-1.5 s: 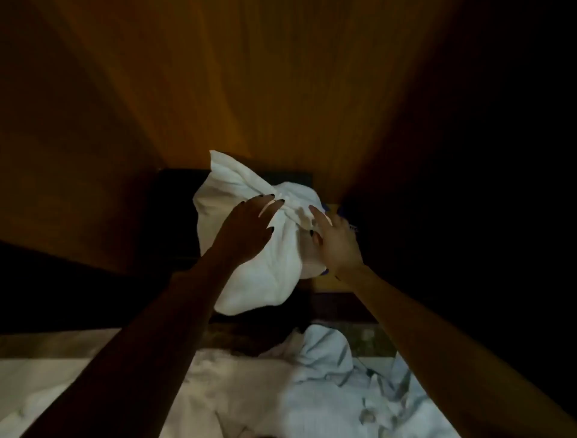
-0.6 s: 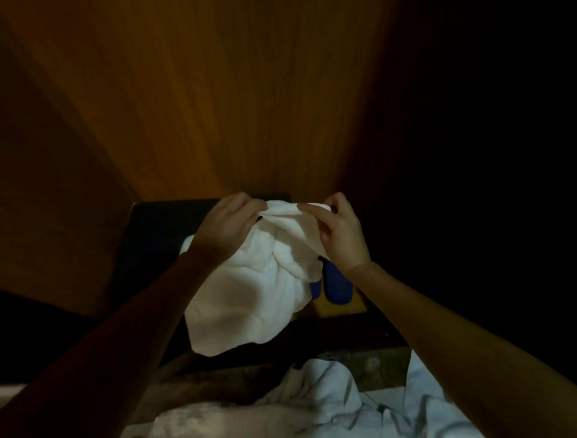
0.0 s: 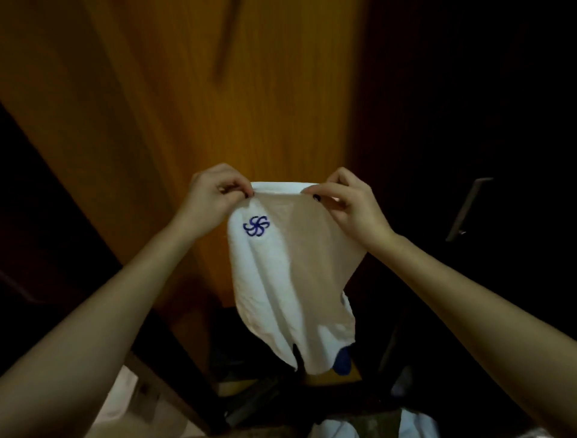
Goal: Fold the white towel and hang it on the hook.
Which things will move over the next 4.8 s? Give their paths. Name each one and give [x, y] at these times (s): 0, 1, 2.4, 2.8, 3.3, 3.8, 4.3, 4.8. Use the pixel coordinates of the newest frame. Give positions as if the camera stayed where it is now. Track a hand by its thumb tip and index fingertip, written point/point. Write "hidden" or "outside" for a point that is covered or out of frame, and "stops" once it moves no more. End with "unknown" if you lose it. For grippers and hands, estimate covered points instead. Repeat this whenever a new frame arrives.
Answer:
white towel with blue flower logo: [293, 271] outside [537, 437] outside [397, 407] [423, 378] [253, 365] outside
left hand: [239, 195]/[252, 192] [235, 173]/[271, 166] [390, 183]/[426, 158] [379, 205]/[397, 174] [332, 56]/[356, 13] outside [98, 14]/outside [185, 135]/[200, 115]
right hand: [323, 201]/[308, 191] [522, 181]/[512, 185] [454, 195]/[459, 164] [443, 186]/[432, 163] [372, 234]/[367, 170] [345, 249]/[345, 211] [310, 269]/[300, 276] [303, 222]/[289, 197]

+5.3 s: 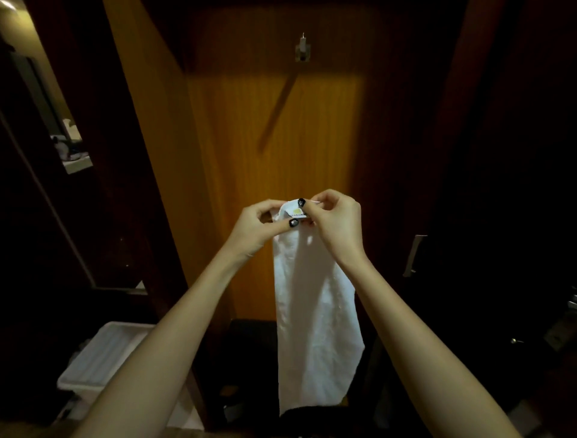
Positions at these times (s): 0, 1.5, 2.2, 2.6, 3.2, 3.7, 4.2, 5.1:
white towel with blue flower logo: [314, 312] [336, 276] [333, 299] [332, 292] [331, 300] [326, 301] [345, 308] [352, 316]
left hand: [294, 221]/[296, 206] [272, 180]/[274, 170] [289, 190]/[289, 188] [285, 191]/[286, 189] [292, 192]/[296, 186] [317, 196]/[327, 177] [341, 199]/[341, 184] [360, 216]/[357, 215]
right hand: [305, 202]/[308, 210] [387, 185]/[395, 190] [395, 195]/[412, 198] [386, 201]/[385, 199] [406, 205]/[404, 202] [368, 231]/[365, 214] [346, 199]/[349, 199] [358, 205]/[361, 207]

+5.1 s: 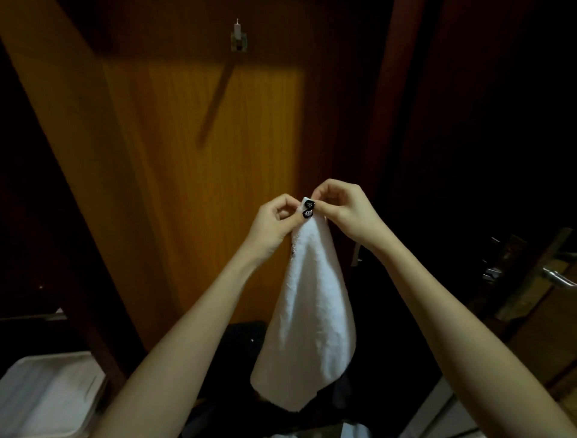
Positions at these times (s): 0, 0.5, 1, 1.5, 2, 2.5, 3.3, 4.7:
white towel with blue flower logo: [308, 316] [289, 289] [266, 289] [278, 286] [287, 291] [286, 315] [285, 305] [294, 291]
left hand: [309, 213]/[306, 213] [268, 178]/[261, 186] [235, 166]/[226, 179] [235, 171]/[234, 153] [231, 171]/[234, 168] [276, 190]/[273, 181] [283, 187]/[280, 189] [267, 179]/[285, 168]
right hand: [307, 202]/[309, 204] [316, 237]/[314, 226] [342, 221]/[334, 204] [347, 200]/[351, 206] [354, 195]/[359, 196] [308, 214]/[305, 205] [288, 186]/[294, 187] [318, 159]/[316, 138]

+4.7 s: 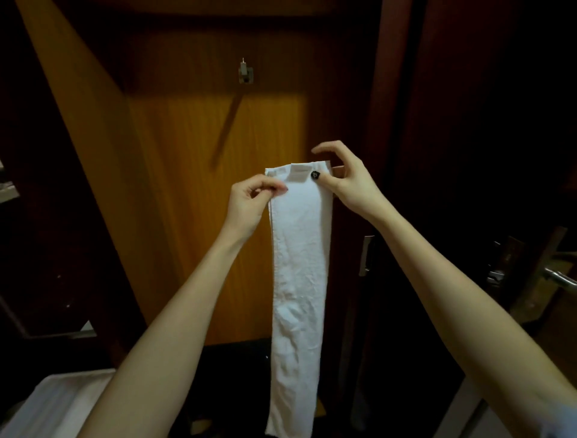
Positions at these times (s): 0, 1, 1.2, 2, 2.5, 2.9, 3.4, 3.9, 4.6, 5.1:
white towel with blue flower logo: [298, 294] [322, 266] [326, 264] [333, 255] [343, 184] [333, 191] [329, 189] [318, 203] [312, 201] [304, 96]
left hand: [271, 193]/[286, 182] [316, 206]/[318, 182] [318, 210]/[327, 196] [327, 168]/[327, 133] [330, 143]/[335, 95] [326, 145]/[319, 87] [316, 133]/[284, 85] [297, 134]/[264, 87] [274, 139]/[241, 98] [223, 96]/[204, 66]
right hand: [315, 174]/[312, 155] [353, 138]/[342, 130] [358, 132]/[348, 123] [343, 239]/[370, 189] [309, 212]/[323, 177] [332, 227]/[326, 204] [311, 240]/[325, 218] [329, 242]/[327, 240] [334, 252]/[325, 229] [362, 114]/[346, 97]

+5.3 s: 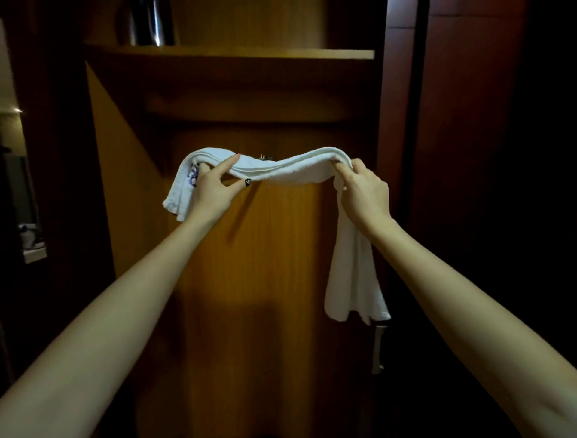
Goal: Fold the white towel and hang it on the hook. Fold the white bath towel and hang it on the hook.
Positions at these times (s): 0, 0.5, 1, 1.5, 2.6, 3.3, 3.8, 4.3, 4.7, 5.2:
white towel with blue flower logo: [296, 168] [267, 131] [261, 131] [260, 158] [266, 186] [261, 201] [267, 212] stops
left hand: [247, 180]/[239, 154] [213, 146]/[212, 136] [220, 147]/[220, 137] [223, 174]/[223, 165] [253, 168]/[255, 160] [249, 192]/[250, 181] [265, 318]/[269, 303] outside outside outside
right hand: [350, 181]/[338, 160] [322, 148]/[307, 121] [308, 147]/[295, 125] [295, 175]/[284, 161] [283, 186]/[278, 166] [279, 203]/[277, 181] [303, 339]/[295, 314] outside outside outside

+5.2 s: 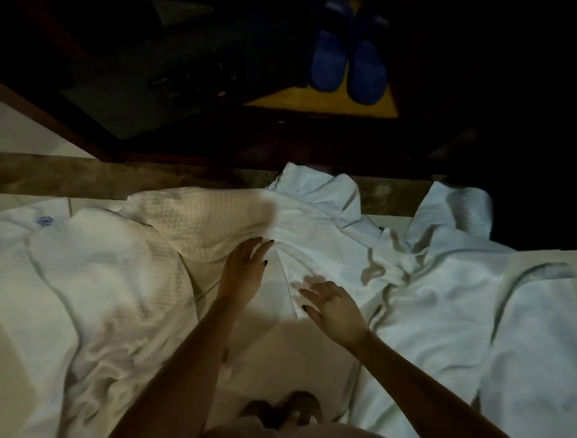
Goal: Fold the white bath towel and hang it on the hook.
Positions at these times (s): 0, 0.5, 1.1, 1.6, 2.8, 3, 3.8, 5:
white waffle-textured bath towel: [275, 224] [271, 226] [548, 333] hidden hidden hidden hidden hidden
left hand: [263, 264]/[269, 243] [253, 255]/[260, 246] [375, 140]/[403, 130] unknown
right hand: [306, 312]/[302, 295] [299, 286]/[292, 267] outside unknown

